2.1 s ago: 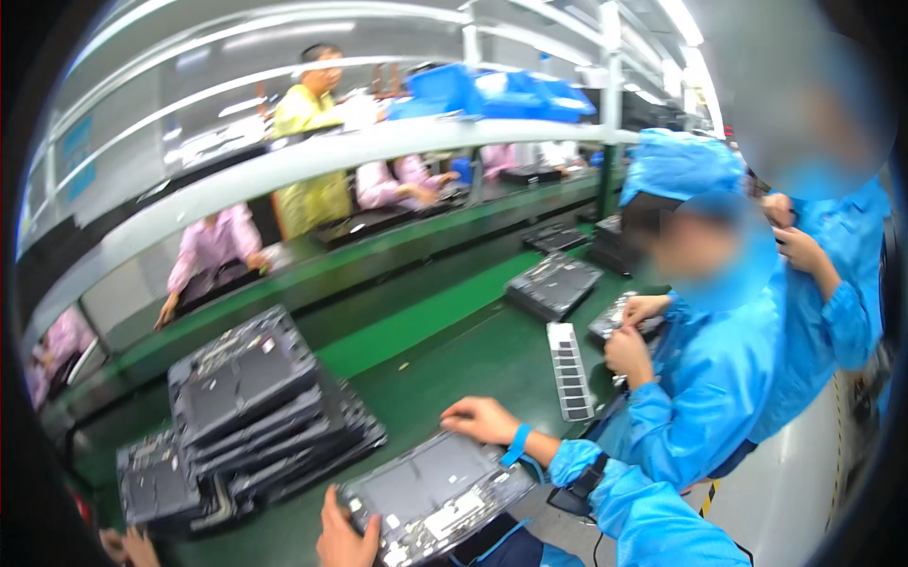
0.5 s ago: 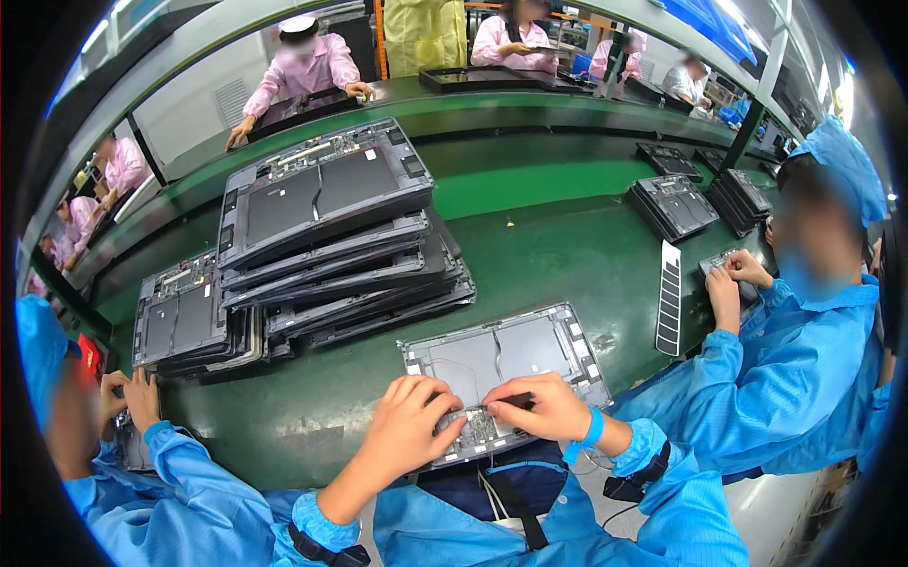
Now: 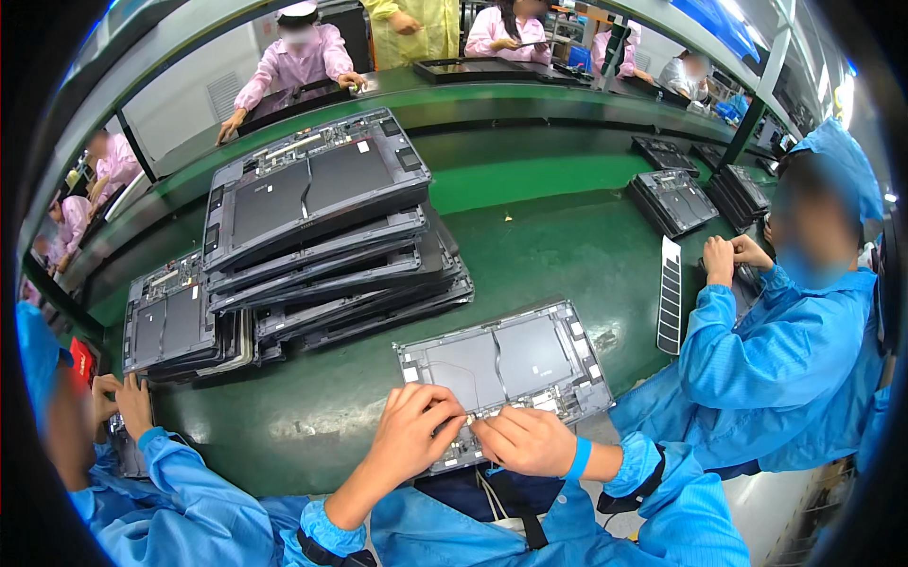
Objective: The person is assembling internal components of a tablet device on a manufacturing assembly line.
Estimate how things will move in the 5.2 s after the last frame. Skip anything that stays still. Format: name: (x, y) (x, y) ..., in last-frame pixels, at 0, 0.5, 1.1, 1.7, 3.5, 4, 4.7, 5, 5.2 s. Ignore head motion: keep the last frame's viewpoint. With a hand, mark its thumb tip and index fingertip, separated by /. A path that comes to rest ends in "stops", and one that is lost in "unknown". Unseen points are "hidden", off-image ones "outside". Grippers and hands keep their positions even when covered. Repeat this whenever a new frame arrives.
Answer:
black plastic pry tool: (502, 391) (491, 379) (496, 384) (490, 382) (465, 411) (464, 409) (516, 389) (507, 398) (507, 402)
left hand: (460, 422)/(456, 415) (443, 436)/(460, 421) (422, 441)/(436, 427) (419, 432)/(428, 422) stops
right hand: (489, 436)/(483, 428) (480, 392)/(480, 397) (481, 398)/(482, 400) (478, 398)/(477, 398) (450, 423)/(446, 417) (448, 420)/(443, 411) (494, 404)/(489, 400) (488, 410)/(484, 402) (491, 413)/(486, 404)

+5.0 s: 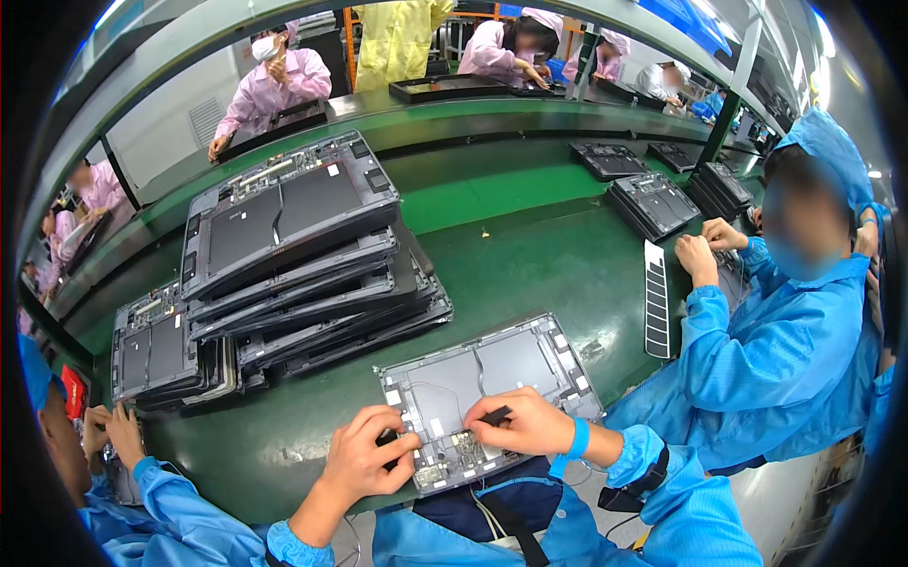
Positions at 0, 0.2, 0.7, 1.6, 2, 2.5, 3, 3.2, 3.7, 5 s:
black plastic pry tool: (491, 417) (492, 420) (495, 424) (485, 414) (482, 417) (485, 417) (486, 418) (485, 417) (448, 368) (539, 283)
left hand: (404, 453)/(415, 444) (407, 455)/(418, 447) (405, 453)/(416, 445) (401, 455)/(416, 446) (397, 454)/(413, 445) (400, 462)/(416, 452) (407, 454)/(417, 448) (406, 454)/(417, 446) (385, 407)/(393, 393) (372, 409)/(378, 398)
right hand: (472, 429)/(468, 422) (476, 432)/(471, 423) (475, 436)/(470, 427) (470, 430)/(470, 423) (467, 431)/(466, 424) (469, 433)/(469, 425) (470, 432)/(470, 425) (470, 432)/(473, 423) (433, 380)/(425, 376) (521, 286)/(516, 295)

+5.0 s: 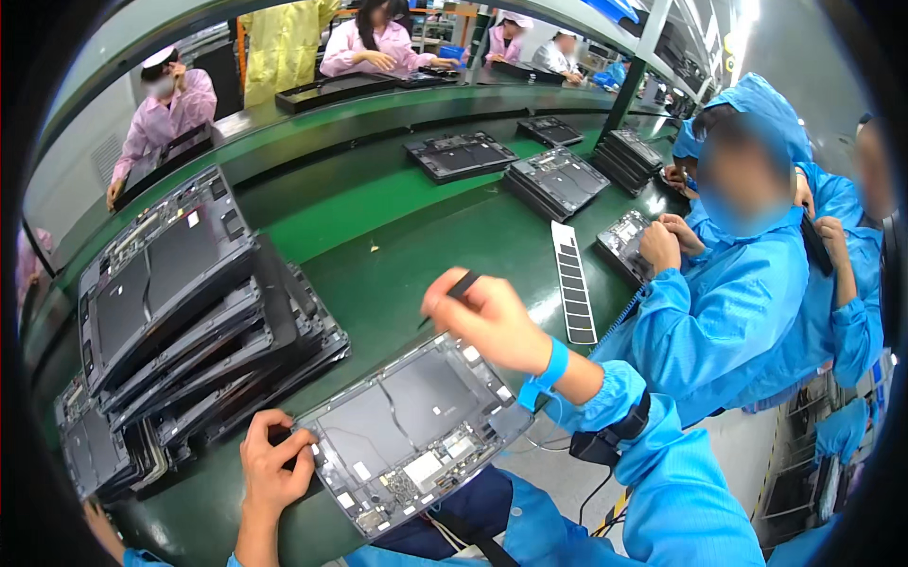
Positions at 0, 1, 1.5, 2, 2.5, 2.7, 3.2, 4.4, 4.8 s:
black plastic pry tool: (451, 296) (346, 400) (345, 407) (349, 405) (351, 404) (356, 404) (363, 402) (347, 398) (354, 395)
left hand: (307, 452)/(310, 441) (326, 444)/(332, 433) stops
right hand: (430, 304)/(427, 313) (335, 421)/(331, 414) (337, 427)/(336, 420) (339, 426)/(337, 419) (344, 424)/(343, 418) (347, 425)/(349, 419) (351, 423)/(356, 418) (339, 422)/(345, 415) (345, 418)/(352, 413)

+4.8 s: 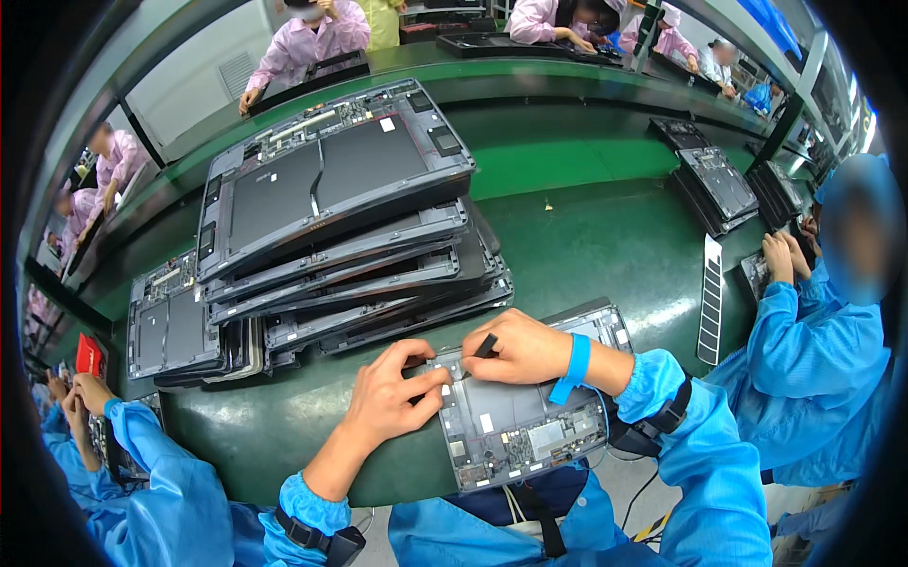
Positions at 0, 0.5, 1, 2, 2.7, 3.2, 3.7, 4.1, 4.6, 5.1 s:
black plastic pry tool: (484, 347) (488, 349) (491, 351) (493, 351) (488, 356) (494, 355) (500, 360) (496, 362) (494, 354) hidden

